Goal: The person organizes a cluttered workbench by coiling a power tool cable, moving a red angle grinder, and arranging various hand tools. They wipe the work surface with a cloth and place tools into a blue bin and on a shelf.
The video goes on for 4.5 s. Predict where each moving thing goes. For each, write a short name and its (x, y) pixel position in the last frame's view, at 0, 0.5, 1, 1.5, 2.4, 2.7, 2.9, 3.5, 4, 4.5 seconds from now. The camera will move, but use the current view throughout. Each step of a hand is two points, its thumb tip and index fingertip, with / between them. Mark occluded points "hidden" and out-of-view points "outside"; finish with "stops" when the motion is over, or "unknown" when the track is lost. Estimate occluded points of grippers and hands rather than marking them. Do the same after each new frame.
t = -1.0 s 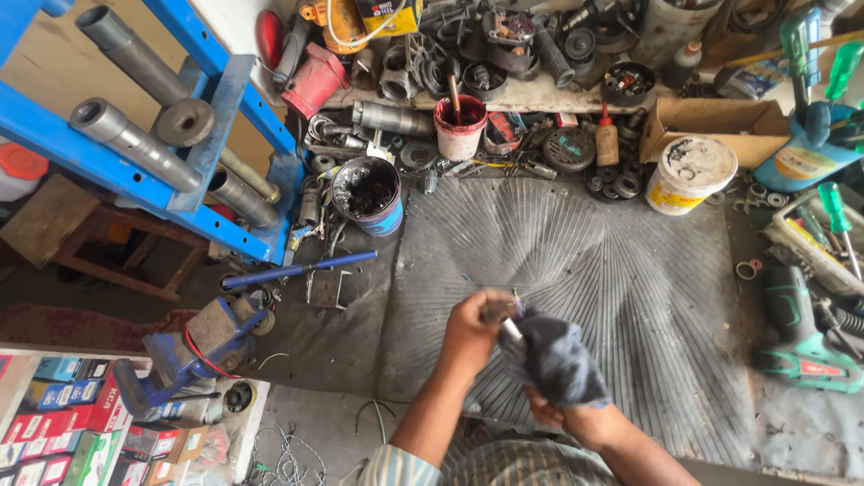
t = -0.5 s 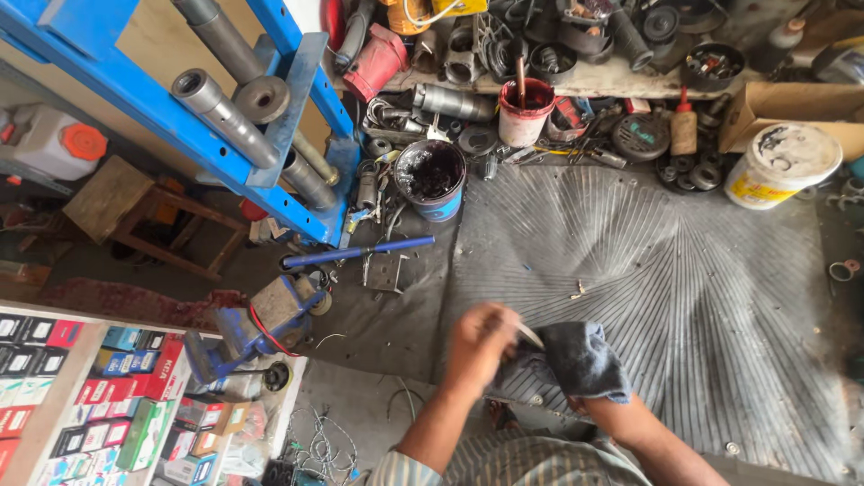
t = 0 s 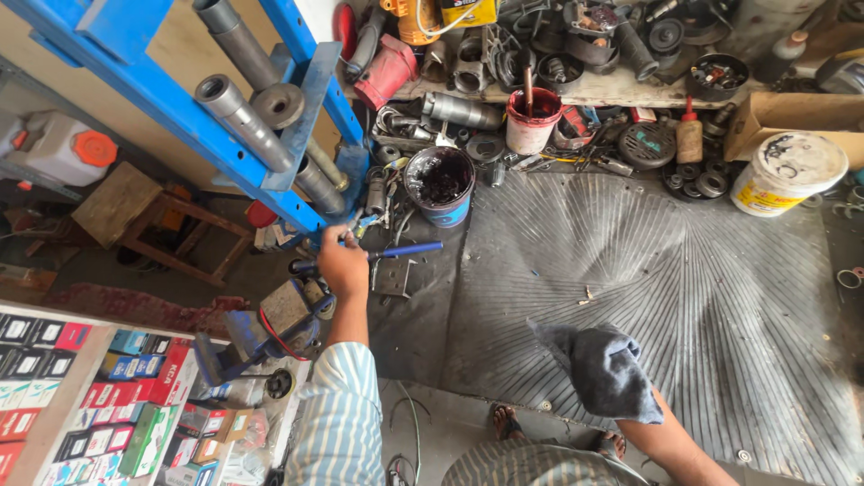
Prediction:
dark blue-grey cloth: (605, 371) (583, 377) (590, 289) (638, 247) (655, 223) (750, 385) (687, 270) (757, 330) (582, 198) (545, 266)
left hand: (352, 235)/(348, 231) (592, 380)/(582, 349) (570, 285)/(571, 282) (610, 249)/(608, 254) (663, 260)/(664, 257) (715, 384)/(721, 374) (662, 272)/(661, 261) (728, 348)/(737, 346) (580, 240)/(593, 216) (521, 279)/(531, 269)
right hand: (609, 395)/(600, 376) (585, 421)/(570, 399) (789, 412)/(811, 397) (784, 413)/(804, 407) (786, 418)/(803, 415) (810, 433)/(820, 426) (807, 430)/(817, 425) (805, 429)/(818, 424) (793, 421)/(803, 420) (776, 415)/(786, 413)

